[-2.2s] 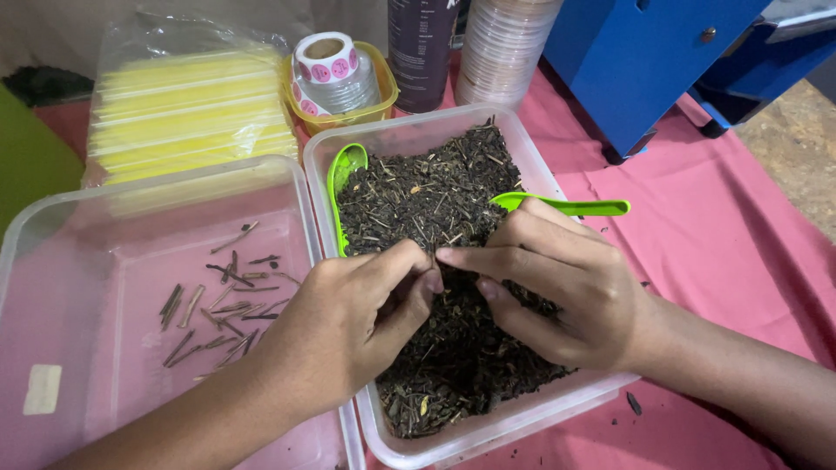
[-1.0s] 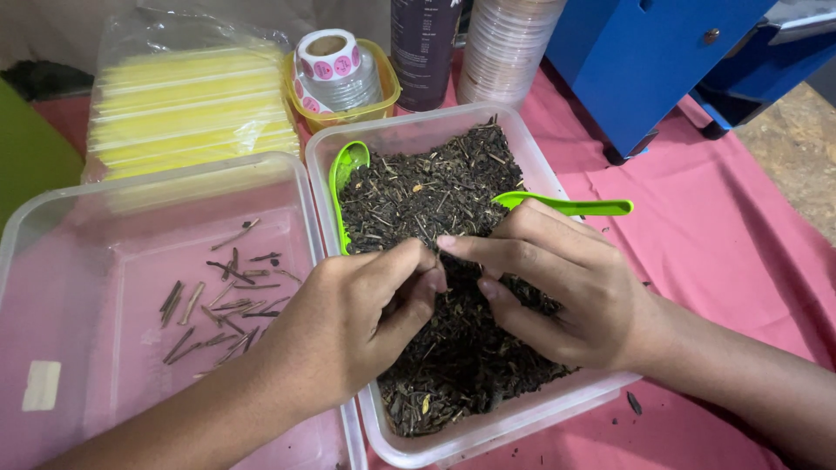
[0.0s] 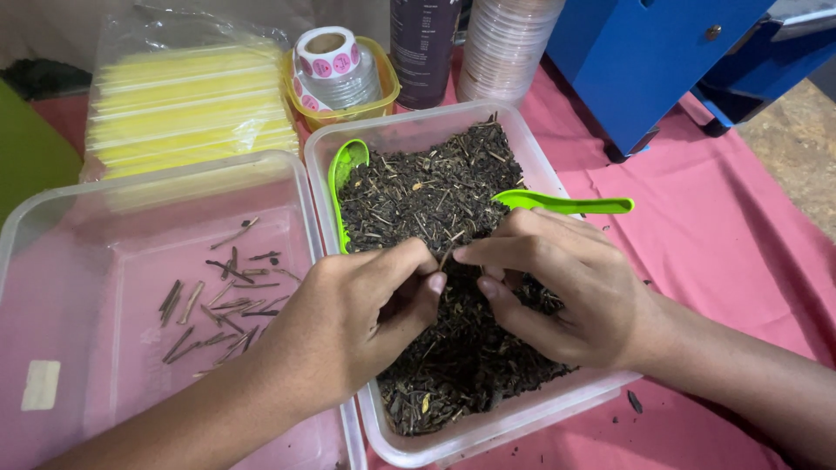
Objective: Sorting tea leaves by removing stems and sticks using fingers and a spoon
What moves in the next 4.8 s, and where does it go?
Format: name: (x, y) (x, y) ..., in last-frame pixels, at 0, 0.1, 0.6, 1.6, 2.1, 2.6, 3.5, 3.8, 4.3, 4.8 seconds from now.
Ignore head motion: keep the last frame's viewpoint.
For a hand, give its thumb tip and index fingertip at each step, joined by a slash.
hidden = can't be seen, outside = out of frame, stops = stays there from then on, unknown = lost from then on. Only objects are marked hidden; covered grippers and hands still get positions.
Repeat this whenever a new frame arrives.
right hand: (484, 281)/(464, 258) (487, 280)/(463, 249) (484, 274)/(450, 248) (486, 272)/(453, 247) (483, 269)/(446, 240) (481, 278)/(451, 259) (473, 289)/(442, 252) (474, 286)/(446, 253) stops

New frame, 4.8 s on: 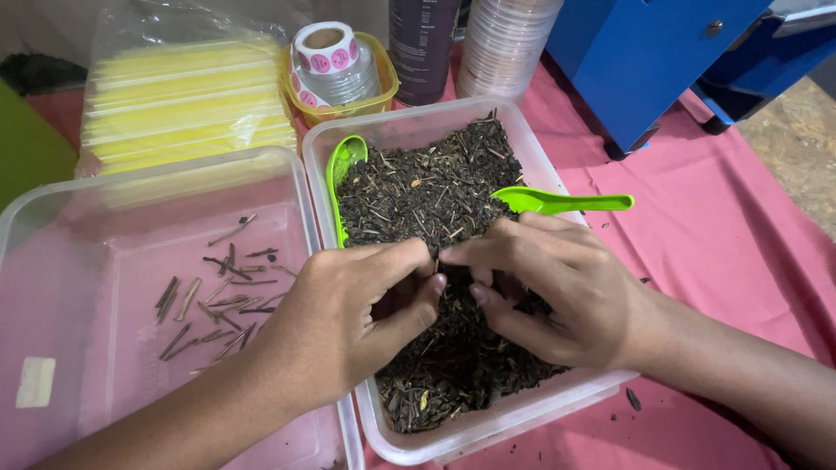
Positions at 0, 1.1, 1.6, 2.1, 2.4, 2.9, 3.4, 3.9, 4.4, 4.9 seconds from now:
green plastic spoon: (547, 201) (547, 201) (547, 201) (542, 209) (530, 207) (515, 194) (500, 264) (518, 198) (510, 193) (535, 171)
thin light-brown tea stem: (438, 264) (441, 264) (452, 268) (440, 272) (452, 266) (444, 250) (438, 238) (443, 243) stops
left hand: (441, 293)/(414, 296) (437, 289)/(407, 301) (447, 284)/(418, 295) (440, 284)/(425, 295) (444, 283)/(424, 295) (432, 272)/(412, 291) (418, 260)/(410, 282) (423, 261)/(411, 286) stops
right hand: (474, 287)/(447, 255) (475, 277)/(451, 253) (474, 266)/(473, 258) (561, 215)/(614, 219) (560, 197)/(590, 222) (542, 201)/(552, 194) (544, 266)/(523, 253) (549, 210)/(553, 202) (545, 207)/(559, 202) (562, 167)/(587, 190)

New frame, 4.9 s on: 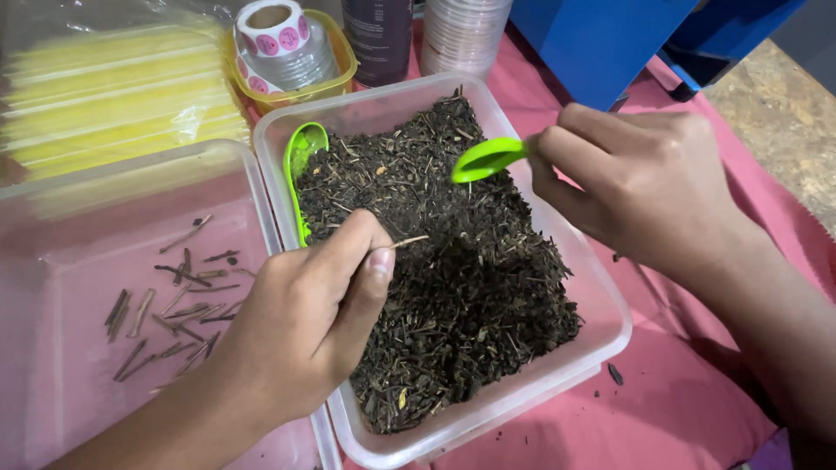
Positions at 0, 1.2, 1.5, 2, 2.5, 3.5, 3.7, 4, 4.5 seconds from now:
green plastic spoon: (500, 154) (506, 279) (523, 317) (498, 227) (485, 146) (480, 243) (454, 280) (436, 353) (482, 276)
thin light-brown tea stem: (409, 242) (407, 245) (408, 244) (409, 244) (410, 245) (387, 227) (381, 221) (382, 221) (393, 232)
left hand: (389, 263)/(378, 287) (389, 264)/(378, 287) (389, 264)/(377, 290) (388, 266)/(379, 287) (389, 265)/(378, 291) (364, 250)/(365, 277) (356, 246)/(359, 271) (356, 248)/(359, 274) (370, 252)/(367, 282)
right hand: (529, 149)/(555, 171) (547, 262)/(510, 264) (571, 287)/(528, 307) (539, 239)/(518, 221) (543, 138)/(517, 117) (498, 238)/(501, 224) (486, 272)/(472, 243) (477, 349)/(466, 316) (529, 252)/(485, 247)

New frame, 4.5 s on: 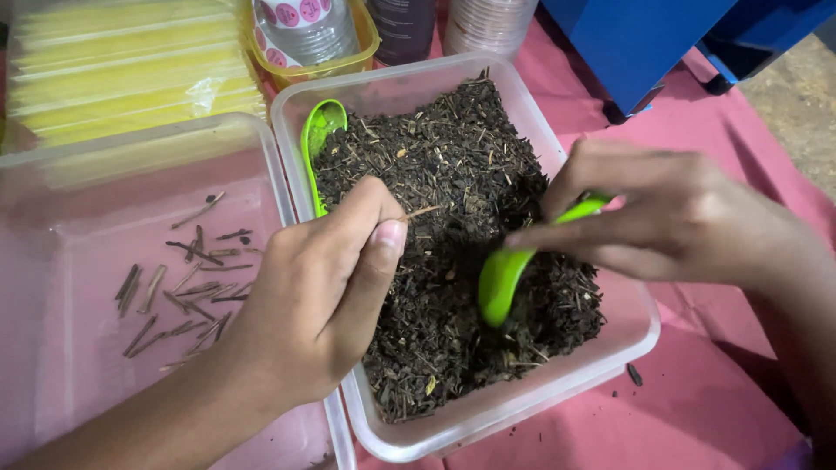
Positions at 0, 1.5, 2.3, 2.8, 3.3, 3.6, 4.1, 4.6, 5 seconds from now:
green plastic spoon: (511, 264) (523, 114) (520, 143) (585, 192) (525, 179) (525, 181) (536, 165) (532, 211) (573, 231)
thin light-brown tea stem: (421, 213) (402, 197) (413, 204) (413, 200) (410, 201) (412, 202) (417, 205) (418, 201) (403, 192)
left hand: (397, 232)/(389, 264) (374, 223)/(374, 255) (384, 227)/(378, 263) (384, 220)/(382, 254) (386, 218)/(387, 250) (387, 219)/(384, 252) (393, 223)/(386, 255) (391, 218)/(386, 250) (376, 212)/(385, 240)
right hand: (559, 241)/(512, 233) (584, 132)/(541, 109) (559, 164)/(548, 156) (554, 192)/(551, 204) (599, 159)/(538, 156) (576, 176)/(554, 196) (603, 131)/(613, 183) (552, 208)/(566, 214) (628, 209)/(577, 196)

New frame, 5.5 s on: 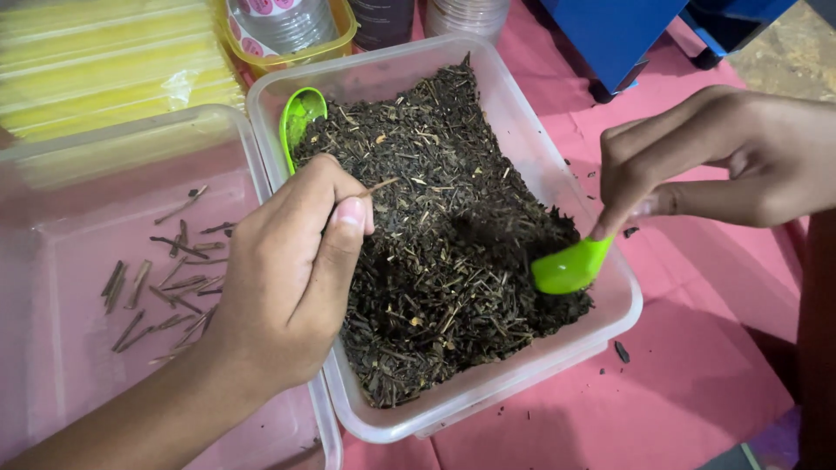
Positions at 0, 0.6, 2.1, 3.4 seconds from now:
green plastic spoon: (579, 261) (509, 181) (519, 103) (496, 169)
thin light-brown tea stem: (381, 185) (386, 188) (398, 193) (405, 196)
left hand: (354, 205)/(361, 237) (359, 206)/(366, 237) (370, 210)/(373, 242) (376, 211)/(378, 243)
right hand: (627, 211)/(587, 239) (590, 132)/(516, 160) (557, 107)/(555, 78) (523, 168)/(532, 162)

